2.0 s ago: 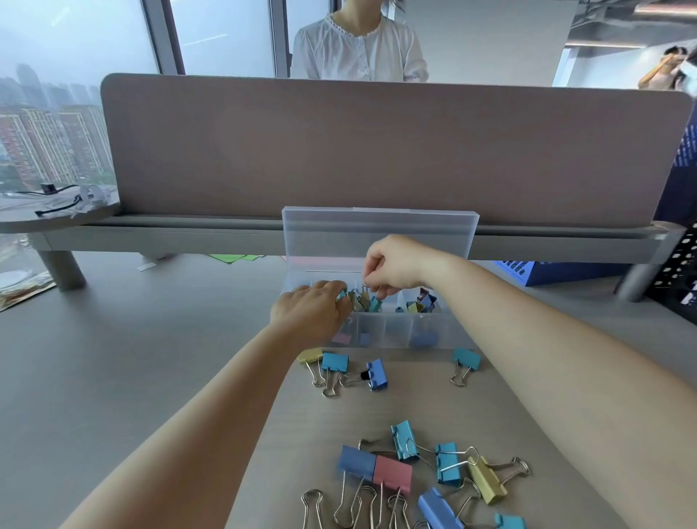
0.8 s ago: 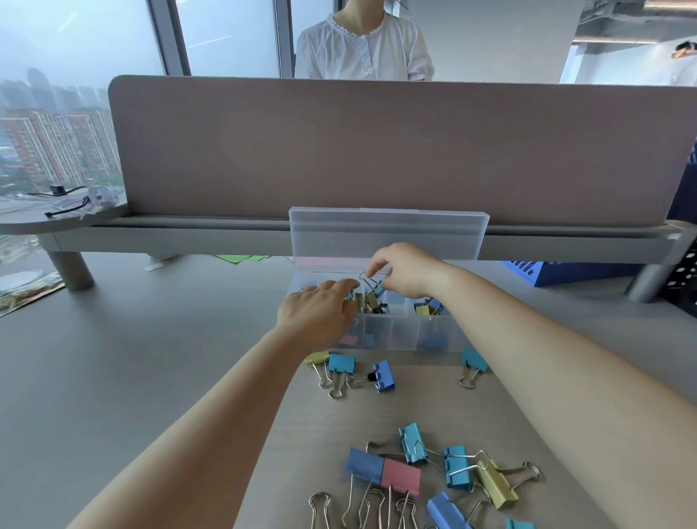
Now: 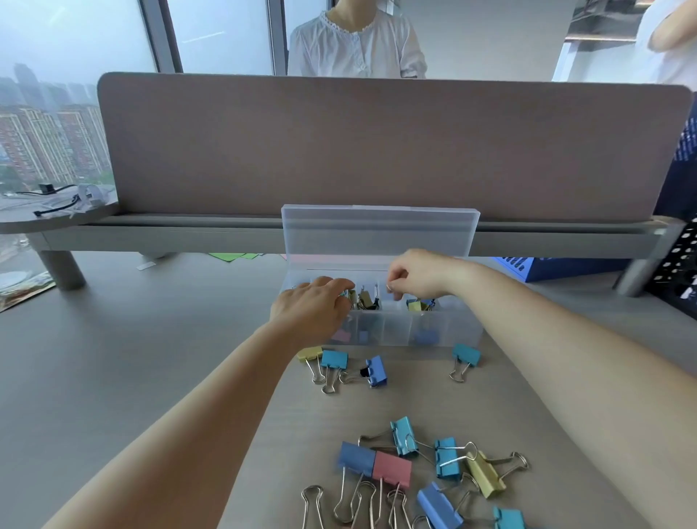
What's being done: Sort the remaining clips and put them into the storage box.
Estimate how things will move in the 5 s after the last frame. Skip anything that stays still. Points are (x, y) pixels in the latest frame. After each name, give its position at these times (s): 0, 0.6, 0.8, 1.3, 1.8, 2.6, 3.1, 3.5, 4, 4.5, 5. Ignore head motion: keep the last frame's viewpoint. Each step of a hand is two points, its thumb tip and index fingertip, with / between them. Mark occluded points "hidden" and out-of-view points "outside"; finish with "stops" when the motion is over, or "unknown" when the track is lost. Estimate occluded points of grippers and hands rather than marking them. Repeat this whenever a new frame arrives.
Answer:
medium yellow binder clip: (309, 353) (309, 353) (309, 353) (309, 353) (309, 353) (309, 353) (309, 353) (309, 362) (308, 373) (322, 390) (331, 389)
medium teal binder clip: (334, 359) (334, 359) (334, 359) (334, 359) (334, 359) (334, 359) (334, 359) (334, 359) (334, 359) (344, 379) (372, 379)
medium blue binder clip: (376, 371) (376, 371) (376, 371) (376, 371) (376, 371) (376, 371) (376, 371) (381, 371) (409, 367) (404, 368) hidden
left hand: (344, 288)/(353, 275) (346, 287)/(347, 275) (337, 288)/(342, 271) (339, 253)/(343, 262) (354, 261)/(357, 262) (336, 258)/(343, 253) (297, 320)/(303, 298) (327, 370)/(335, 340) (319, 386)/(327, 351) (343, 405)/(348, 362) (355, 406)/(356, 344)
right hand: (389, 280)/(388, 290) (389, 305)/(382, 309) (381, 263)/(377, 267) (364, 270)/(364, 264) (382, 268)/(378, 264) (360, 274)/(369, 278) (414, 299)/(404, 302) (378, 385)/(365, 346) (397, 371)/(395, 352) (389, 372)/(394, 359) (411, 287)/(413, 282)

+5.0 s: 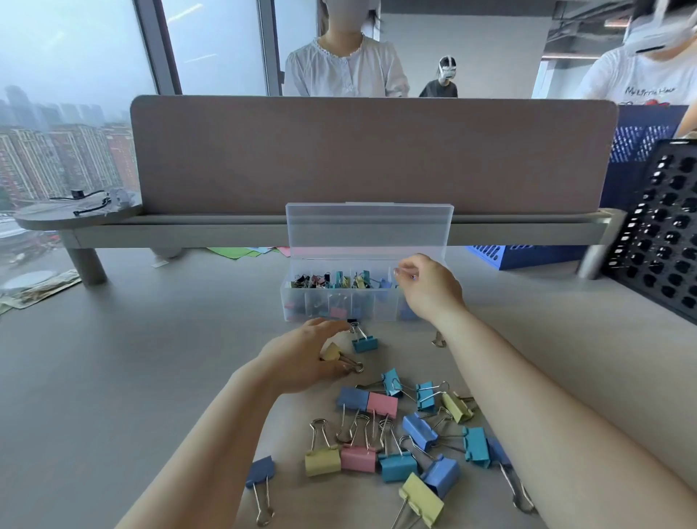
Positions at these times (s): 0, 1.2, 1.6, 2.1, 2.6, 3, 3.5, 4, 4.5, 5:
medium yellow binder clip: (331, 353) hidden hidden hidden (362, 283) hidden hidden hidden hidden hidden
medium teal binder clip: (365, 344) (349, 350) (340, 309) (380, 262) (387, 283) stops
tiny black binder clip: (353, 324) (353, 324) (353, 324) (353, 324) (353, 324) (351, 347) (318, 272) (298, 274) stops
medium teal binder clip: hidden (423, 343) (412, 293) hidden hidden hidden hidden hidden hidden hidden
left hand: (351, 365)/(351, 317) (358, 364)/(364, 347) (359, 317)/(361, 314) (386, 255)/(379, 255) (356, 279)/(359, 278) (354, 361)/(357, 347) (316, 272)/(315, 268) (290, 252)/(295, 249) (293, 297)/(300, 288) (352, 411)/(358, 371)
right hand: (396, 268)/(399, 265) (418, 355)/(415, 334) (402, 288)/(417, 297) (422, 240)/(408, 269) (414, 262)/(411, 279) (406, 278)/(405, 288) (401, 281)/(399, 292) (400, 284)/(397, 291) (396, 302)/(395, 311) (429, 401)/(420, 376)

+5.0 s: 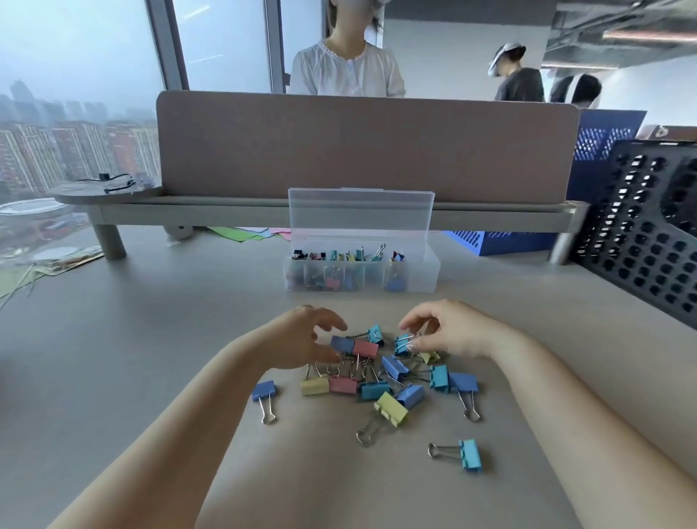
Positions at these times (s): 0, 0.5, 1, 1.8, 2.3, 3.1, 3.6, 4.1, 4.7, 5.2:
teal binder clip: (375, 334) (366, 328) (365, 329) (365, 329) (365, 329) (323, 289) (270, 357) hidden hidden hidden
teal binder clip: (403, 344) (386, 321) (361, 316) hidden hidden hidden hidden hidden hidden hidden
large blue binder clip: (342, 345) (342, 345) (342, 345) (328, 329) (329, 306) (314, 302) hidden hidden hidden hidden
large pink binder clip: (365, 349) (365, 349) (365, 349) (368, 347) (412, 313) hidden hidden (356, 357) (362, 340) hidden
large blue binder clip: (394, 366) (394, 366) (394, 366) (394, 366) (394, 366) (374, 332) (376, 316) (347, 354) (351, 339) (379, 301)
large pale yellow binder clip: (315, 386) (315, 386) (315, 386) (315, 386) (315, 386) (315, 386) (315, 386) (315, 386) (325, 369) (332, 362)
large pink binder clip: (343, 386) (343, 386) (343, 386) (343, 386) (343, 386) (343, 386) (343, 386) (335, 368) (335, 350) hidden
medium blue binder clip: (264, 389) (264, 389) (264, 389) (264, 389) (264, 389) (264, 389) (264, 389) (271, 381) (277, 384) (319, 301)
left hand: (341, 353)/(347, 325) (353, 316)/(350, 316) (364, 324)/(368, 299) (335, 332)/(334, 325) (346, 280)/(349, 294) (336, 272)/(341, 287) (302, 335)/(291, 342) (285, 396)/(282, 379) (277, 394)/(284, 379) (325, 304)/(316, 301)
right hand: (405, 348)/(398, 329) (394, 310)/(392, 317) (368, 298)/(375, 300) (340, 349)/(377, 337) (403, 299)/(399, 309) (363, 317)/(379, 327) (355, 294)/(351, 323) (328, 378)/(331, 354) (320, 361)/(338, 346) (346, 304)/(358, 313)

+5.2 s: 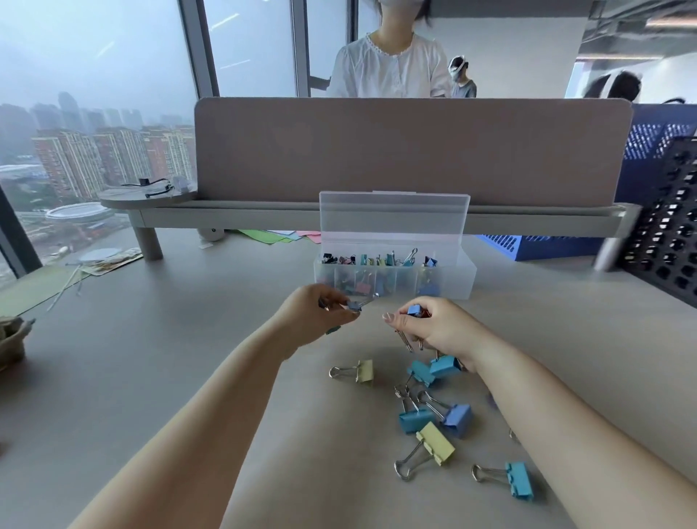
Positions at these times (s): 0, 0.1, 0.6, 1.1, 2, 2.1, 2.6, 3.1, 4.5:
large blue binder clip: (415, 310) (418, 303) (426, 275) (428, 273) (464, 230) (463, 234) (459, 233) (460, 237) hidden
medium blue binder clip: (353, 308) (353, 286) (369, 246) (374, 253) (382, 266) (382, 266) hidden hidden hidden
left hand: (358, 311)/(349, 307) (363, 290)/(355, 282) (375, 247)/(363, 242) (382, 255)/(385, 256) (375, 239)/(369, 249) (380, 225)/(378, 235) (405, 250)/(406, 254) (413, 261)/(408, 258) (392, 259)/(396, 260)
right hand: (381, 313)/(392, 321) (386, 303)/(396, 314) (399, 276)/(406, 284) (403, 274)/(407, 280) (440, 222)/(450, 239) (438, 230)/(449, 245) (437, 235)/(448, 242) (437, 237)/(449, 244) (466, 242)/(465, 257)

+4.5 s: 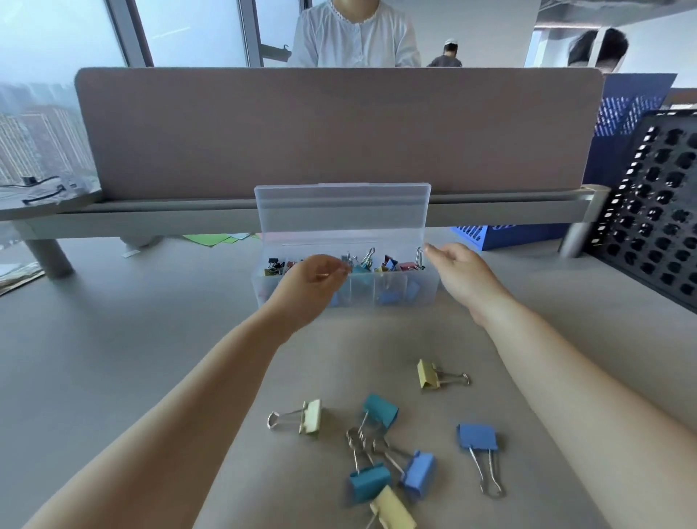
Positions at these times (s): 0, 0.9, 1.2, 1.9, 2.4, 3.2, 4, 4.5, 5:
large yellow binder clip: (428, 374) hidden hidden hidden hidden hidden hidden hidden (519, 490)
large teal binder clip: (380, 410) (380, 410) (378, 403) (339, 412) hidden hidden hidden hidden hidden
large blue binder clip: (477, 437) (477, 437) hidden hidden hidden (505, 431) hidden hidden hidden
large pale yellow binder clip: (313, 417) (329, 388) hidden hidden hidden hidden hidden hidden hidden
large teal binder clip: (369, 482) (369, 482) (369, 482) (369, 482) (373, 481) (385, 459) (359, 467) stops
large blue binder clip: (418, 472) (418, 472) (418, 472) (413, 477) (443, 433) (453, 418) (442, 400) (464, 445) (495, 507)
large teal binder clip: hidden outside outside outside outside outside outside outside (480, 528)
left hand: (342, 268)/(348, 267) (342, 395)/(335, 376) (403, 397)/(354, 377) (360, 392)/(361, 390) (364, 488)/(396, 459) (372, 457)/(400, 429) (355, 492)/(378, 422) (379, 431)/(386, 418) (378, 435)/(387, 441)
right hand: (426, 241)/(426, 257) (460, 359)/(451, 370) (444, 419)/(496, 410) (405, 471)/(424, 432) (431, 413)/(441, 435) (481, 397)/(494, 431) (425, 404)/(449, 375) (460, 408)/(463, 394) outside/(473, 517)

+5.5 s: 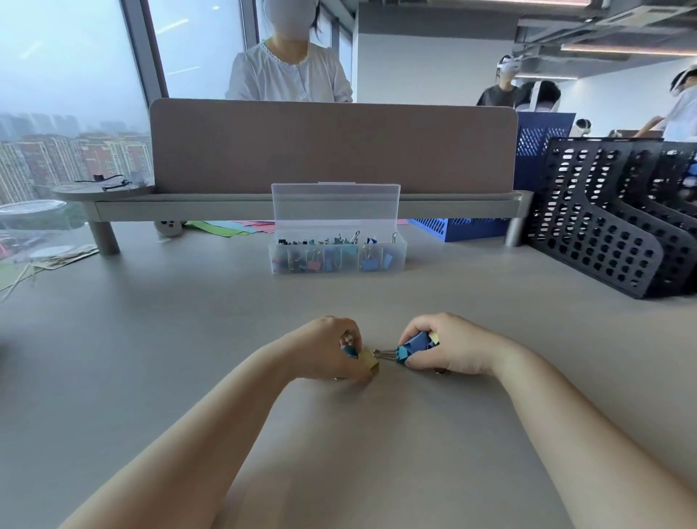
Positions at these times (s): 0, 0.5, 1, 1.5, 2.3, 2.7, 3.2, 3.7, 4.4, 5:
large teal binder clip: (350, 350) hidden hidden hidden hidden (299, 232) stops
large blue binder clip: (418, 342) (385, 259) hidden hidden hidden (357, 222) (337, 226) (329, 228) (334, 225) (354, 215)
large yellow binder clip: (368, 361) (336, 272) (320, 232) (330, 238) (323, 233) (315, 225) stops
large teal binder clip: (402, 353) (374, 282) (356, 235) hidden hidden hidden hidden hidden hidden (348, 240)
left hand: (374, 369)/(359, 348) (342, 276)/(331, 268) (326, 232)/(317, 225) (334, 236)/(325, 230) (328, 229)/(322, 232) (318, 223)/(318, 228) stops
right hand: (403, 361)/(400, 347) (370, 260)/(374, 263) (351, 226)/(367, 229) (349, 234)/(353, 243) (348, 245)/(360, 248) (343, 236)/(349, 230) (326, 238)/(335, 238) (315, 241)/(325, 241) (331, 237)/(331, 242) (333, 220)/(356, 225)

